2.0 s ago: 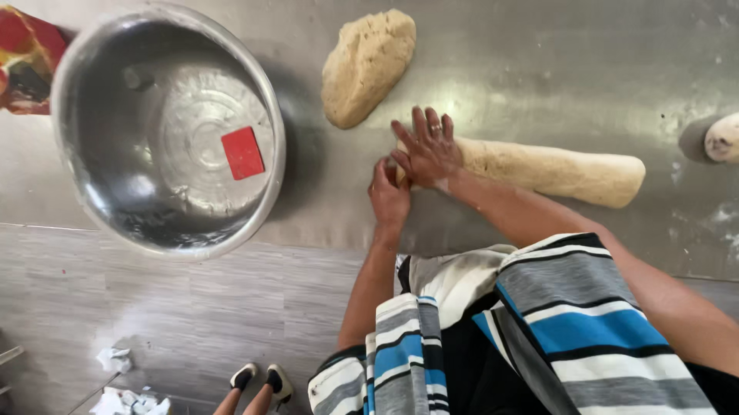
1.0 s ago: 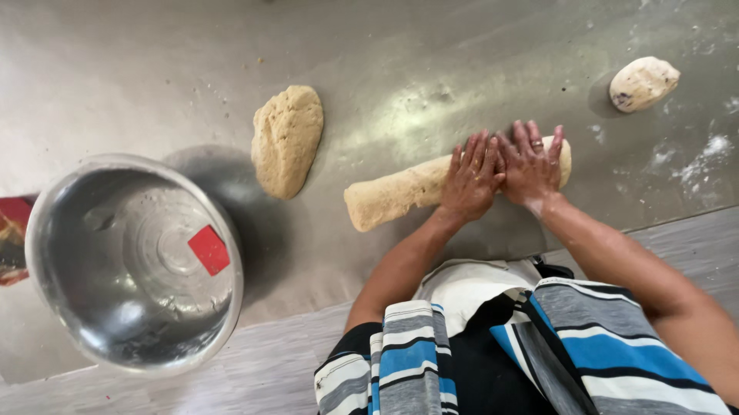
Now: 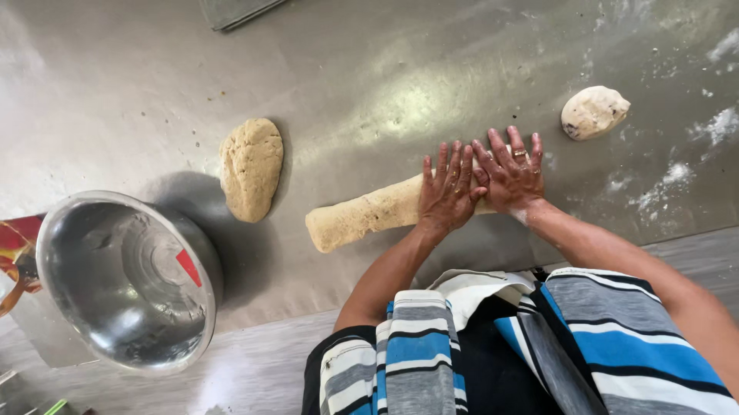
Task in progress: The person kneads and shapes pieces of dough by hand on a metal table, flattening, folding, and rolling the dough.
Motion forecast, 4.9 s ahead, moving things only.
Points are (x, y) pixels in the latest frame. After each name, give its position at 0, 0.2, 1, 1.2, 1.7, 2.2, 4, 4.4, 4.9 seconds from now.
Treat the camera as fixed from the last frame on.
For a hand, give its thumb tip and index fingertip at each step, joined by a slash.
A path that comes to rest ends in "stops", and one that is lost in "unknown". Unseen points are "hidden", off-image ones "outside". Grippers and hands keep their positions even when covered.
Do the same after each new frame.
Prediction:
long dough log: (421, 201) (416, 207) (408, 200) (410, 199) (439, 182) (438, 175) (373, 15) stops
large rounded dough lump: (252, 168) (252, 168) (252, 168) (252, 168) (252, 168) (252, 168) (252, 168) (252, 168) (217, 160)
left hand: (483, 191)/(466, 153) (481, 193)/(463, 154) (408, 192)/(390, 165) (371, 195)/(348, 173) (362, 193)/(338, 175) (348, 210)/(324, 204) (154, 103)/(136, 82) (313, 217)/(250, 224) (212, 150)/(203, 146)
right hand: (475, 173)/(475, 148) (472, 175)/(472, 152) (419, 179)/(420, 157) (374, 192)/(370, 166) (364, 200)/(361, 177) (507, 156)/(553, 132) outside (388, 128)/(384, 90) (229, 163)/(232, 108)

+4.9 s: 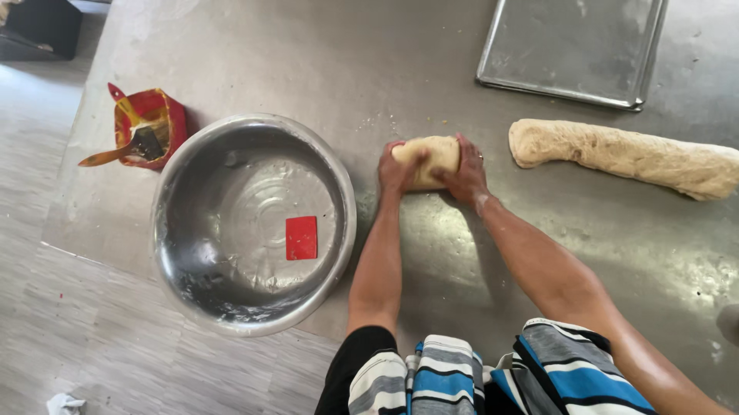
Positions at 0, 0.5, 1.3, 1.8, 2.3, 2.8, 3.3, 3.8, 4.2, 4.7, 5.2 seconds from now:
large rounded dough lump: (428, 163) (584, 263) (618, 326) (675, 292) (705, 273) (693, 303) outside (623, 297) (681, 274) outside (636, 337)
left hand: (425, 153)/(401, 142) (597, 239)/(566, 201) (569, 380)/(557, 321) (642, 292)/(620, 234) (585, 243)/(572, 213) (695, 251)/(665, 253) (592, 253)/(586, 242) (560, 317)/(557, 251) (667, 241)/(622, 218) outside/(733, 227) (561, 369)/(557, 307)
right hand: (429, 171)/(460, 133) (644, 246)/(589, 213) (561, 363)/(572, 320) (663, 310)/(689, 290) outside (729, 290)/(674, 258) (654, 310)/(673, 284) (578, 368)/(605, 306) (691, 287)/(684, 265) outside (585, 383)/(592, 328)

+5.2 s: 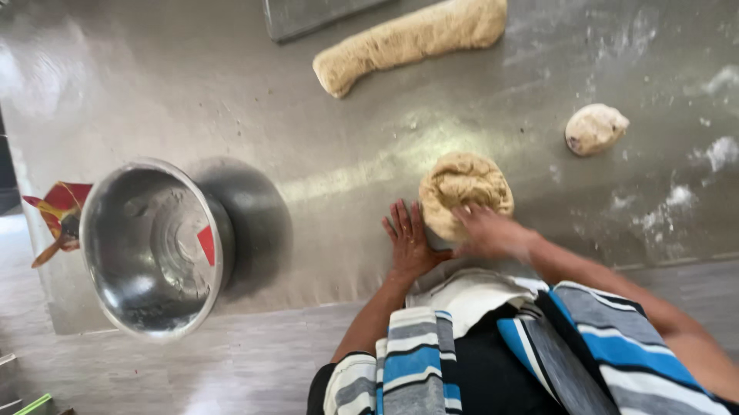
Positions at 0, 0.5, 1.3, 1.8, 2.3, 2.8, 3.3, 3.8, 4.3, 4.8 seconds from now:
large rounded dough lump: (465, 195) (500, 121) (458, 190) (480, 157) (540, 96) (459, 166) (473, 161) (551, 83) (451, 164) (461, 174)
left hand: (455, 250)/(415, 202) (489, 84)/(473, 96) (415, 194)/(397, 174) (482, 180)/(453, 118) (521, 49)/(525, 65) (426, 216)/(396, 167) (467, 188)/(439, 119) (527, 42)/(519, 52) (415, 183)/(389, 146) (456, 204)/(423, 146)
right hand: (458, 253)/(453, 203) (513, 122)/(522, 108) (414, 201)/(440, 193) (467, 202)/(500, 155) (632, 27)/(554, 38) (418, 192)/(438, 169) (470, 211)/(507, 155) (634, 36)/(560, 26) (410, 197)/(423, 160) (460, 227)/(486, 168)

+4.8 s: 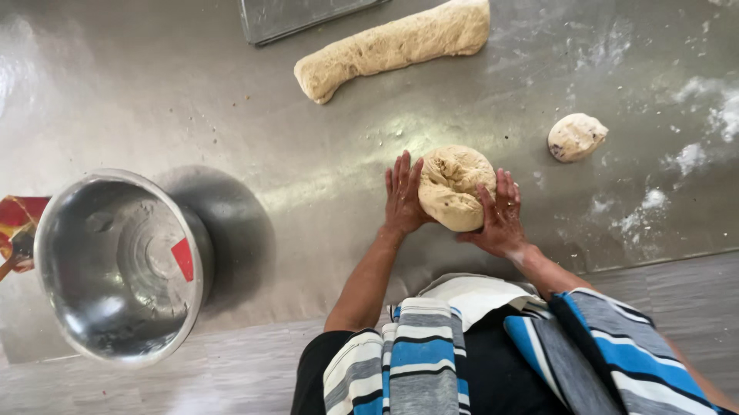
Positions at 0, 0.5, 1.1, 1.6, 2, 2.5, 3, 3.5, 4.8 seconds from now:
large rounded dough lump: (456, 187) (507, 144) (456, 187) (473, 163) (520, 133) (509, 127) (465, 174) (501, 123) (474, 166)
left hand: (450, 215)/(417, 158) (507, 88)/(494, 90) (423, 225)/(392, 182) (471, 182)/(443, 124) (523, 59)/(519, 92) (406, 149)/(396, 128) (460, 219)/(424, 163) (504, 65)/(482, 99) (470, 201)/(435, 138)
right hand: (455, 237)/(480, 180) (578, 89)/(516, 90) (424, 224)/(440, 186) (467, 195)/(505, 149) (589, 100)/(531, 85) (454, 197)/(476, 143) (465, 246)/(467, 192) (552, 75)/(504, 88) (465, 205)/(500, 158)

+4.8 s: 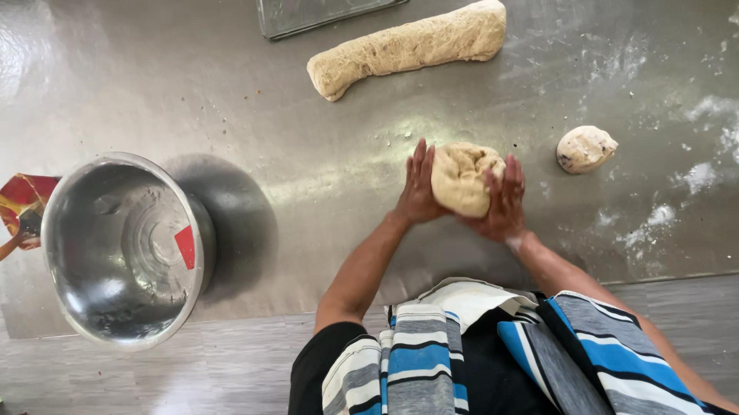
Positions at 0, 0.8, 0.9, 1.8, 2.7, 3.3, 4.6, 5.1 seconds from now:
large rounded dough lump: (466, 178) (597, 137) (682, 117) (468, 198) (450, 210) (456, 204) (459, 192) (490, 131)
left hand: (461, 211)/(429, 148) (549, 95)/(519, 17) (454, 118)/(432, 54) (464, 227)/(437, 164) (402, 203)/(383, 168) (451, 229)/(428, 169) (449, 235)/(415, 185) (478, 91)/(475, 114)
right hand: (456, 215)/(492, 171) (599, 99)/(541, 92) (669, 89)/(600, 75) (465, 239)/(486, 187) (420, 248)/(441, 208) (457, 247)/(475, 200) (482, 258)/(461, 208) (541, 109)/(506, 109)

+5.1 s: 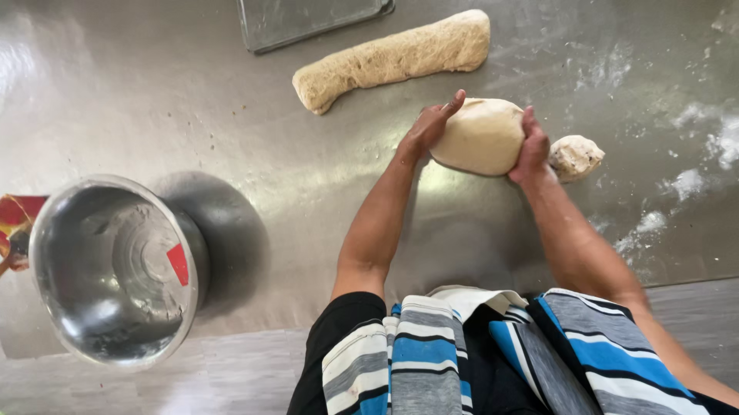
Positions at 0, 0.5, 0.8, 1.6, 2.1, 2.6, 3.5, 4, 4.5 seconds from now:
large rounded dough lump: (479, 136) (480, 189) (444, 206) (502, 154) (511, 152) (452, 211) (474, 199) (446, 226) (462, 217)
left hand: (465, 97)/(464, 119) (383, 137)/(389, 114) (404, 256)/(375, 219) (487, 93)/(482, 97) (381, 197)/(385, 191) (448, 262)/(425, 198) (395, 150)/(411, 125) (474, 276)/(445, 211) (484, 274)/(458, 202)
right hand: (529, 114)/(495, 114) (467, 218)/(484, 177) (431, 266)/(421, 229) (573, 130)/(508, 112) (468, 224)/(481, 155) (483, 271)/(464, 216) (462, 229)/(498, 205) (440, 244)/(447, 201) (451, 238)/(462, 196)

